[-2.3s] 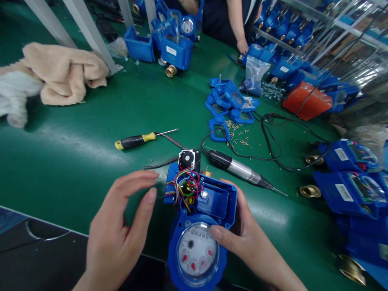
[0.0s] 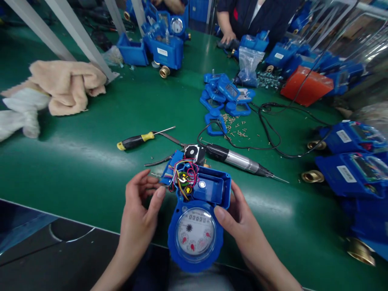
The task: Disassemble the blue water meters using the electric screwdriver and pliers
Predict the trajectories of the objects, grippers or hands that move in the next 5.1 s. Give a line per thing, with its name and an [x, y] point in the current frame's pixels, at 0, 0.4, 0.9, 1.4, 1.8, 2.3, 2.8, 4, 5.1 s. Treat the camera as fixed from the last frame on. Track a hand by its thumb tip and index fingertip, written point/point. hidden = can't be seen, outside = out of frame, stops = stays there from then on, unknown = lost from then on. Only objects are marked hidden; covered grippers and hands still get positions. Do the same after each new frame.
blue plastic meter housing: [199, 212] [190, 221] [201, 228] [192, 220] [186, 193] [201, 183] [216, 204] [200, 179] [184, 163]
blue and brass meter body: [188, 234] [178, 277] [190, 273] [182, 253] [188, 237] [191, 239] [185, 240] [186, 238] [181, 233]
round white meter dial: [195, 233] [186, 223] [194, 210] [171, 191] [180, 199] [177, 191] [177, 191] [201, 199] [182, 193]
left hand: [162, 187]/[151, 174] [183, 237]/[167, 186] [208, 239]/[186, 183] [187, 222]/[179, 173] [172, 197]/[168, 168] [173, 164]/[168, 165] [217, 159]/[199, 159] [209, 220]/[198, 200] [191, 213]/[176, 189]
right hand: [216, 205]/[222, 177] [212, 231]/[226, 180] [213, 236]/[232, 170] [197, 243]/[225, 174] [181, 235]/[221, 180] [193, 243]/[206, 195] [207, 192]/[208, 159] [204, 175]/[217, 140] [191, 167]/[198, 132]

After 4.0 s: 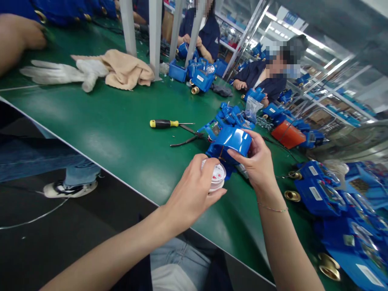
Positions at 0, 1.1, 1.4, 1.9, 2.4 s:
blue plastic meter housing: [232, 143] [222, 133] [230, 145] [234, 150] [234, 150]
blue and brass meter body: [209, 186] [204, 185] [206, 196] [213, 202] [227, 194]
round white meter dial: [215, 174] [198, 168] [211, 182] [217, 189] [239, 184]
left hand: [221, 188]/[220, 165] [208, 178]/[202, 156] [214, 194]/[214, 167] [220, 203]/[219, 174] [179, 134]/[182, 131]
right hand: [226, 151]/[239, 131] [217, 145]/[226, 125] [221, 160]/[232, 135] [238, 180]/[247, 172] [231, 180]/[238, 168]

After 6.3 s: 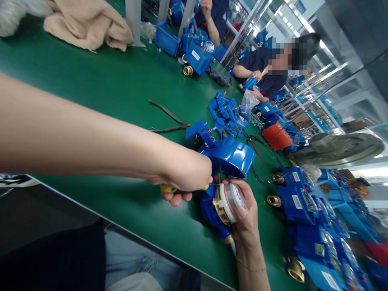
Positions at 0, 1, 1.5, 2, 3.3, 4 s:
blue and brass meter body: [213, 209] [180, 211] [193, 189] [153, 153] [129, 161] [155, 162]
round white meter dial: [233, 201] [203, 195] [210, 167] [172, 131] [136, 134] [234, 187]
yellow and black screwdriver: [179, 188] [130, 229] [140, 216] [88, 214] hidden [46, 110]
left hand: [208, 176]/[199, 189] [121, 238]/[142, 207] [132, 227]/[150, 190] [73, 216]/[98, 174] unknown
right hand: [238, 208]/[231, 182] [193, 208]/[209, 174] [221, 161]/[219, 153] [159, 102]/[178, 112] [85, 146]/[135, 129] [222, 207]/[244, 171]

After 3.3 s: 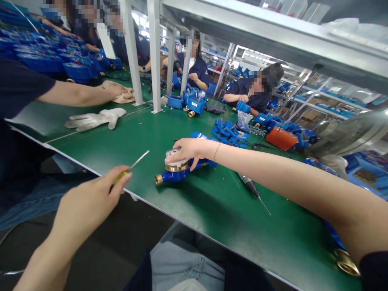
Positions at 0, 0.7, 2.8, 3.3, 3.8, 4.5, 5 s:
blue and brass meter body: [175, 173] [185, 174] [172, 140] stops
round white meter dial: [175, 158] [232, 168] [225, 193] [227, 190] [224, 189] stops
yellow and black screwdriver: hidden [139, 156] hidden [189, 203] [173, 191] [169, 180] [167, 184]
right hand: [159, 166]/[172, 157] [225, 178]/[236, 162] [224, 187]/[222, 184] [225, 187]/[225, 184] [220, 190]/[221, 183] [218, 194]/[223, 185] [217, 193]/[223, 185]

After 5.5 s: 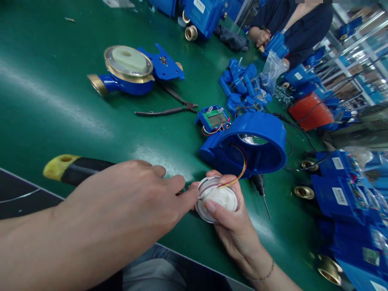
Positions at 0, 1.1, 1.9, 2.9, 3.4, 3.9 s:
round white meter dial: [216, 199] [226, 205] [226, 204] [272, 234] [269, 231] [269, 231]
yellow and black screwdriver: [97, 172] [104, 186] [106, 175] [105, 156] stops
sensor cable with white plug: [241, 172] [241, 172] [241, 172] [241, 172] [241, 172] [236, 192]
left hand: [171, 194]/[194, 193] [176, 196]/[198, 186] [167, 178]/[186, 175] [186, 161]/[195, 147] [215, 181]/[222, 183] [238, 183]/[227, 180]
right hand: [207, 206]/[222, 186] [215, 198]/[223, 188] [228, 201]/[223, 182] [272, 209]/[254, 198] [269, 188]/[285, 152] [244, 190]/[265, 145]

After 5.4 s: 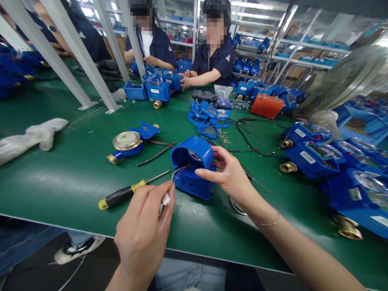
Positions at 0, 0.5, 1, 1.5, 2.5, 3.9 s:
blue plastic meter housing: [193, 166] [192, 168] [183, 173] [193, 173] [174, 173] [176, 175]
sensor cable with white plug: [170, 188] [160, 193] [165, 195] [182, 197] [177, 210] [176, 213]
left hand: [172, 191]/[173, 184] [167, 193]/[170, 185] [161, 196]/[172, 185] [170, 189]/[178, 181] [160, 205]/[159, 189] [162, 207]/[150, 195]
right hand: [194, 169]/[203, 151] [198, 168]/[207, 154] [184, 194]/[199, 161] [206, 188]/[204, 156] [179, 197]/[193, 162] [180, 196]/[197, 167]

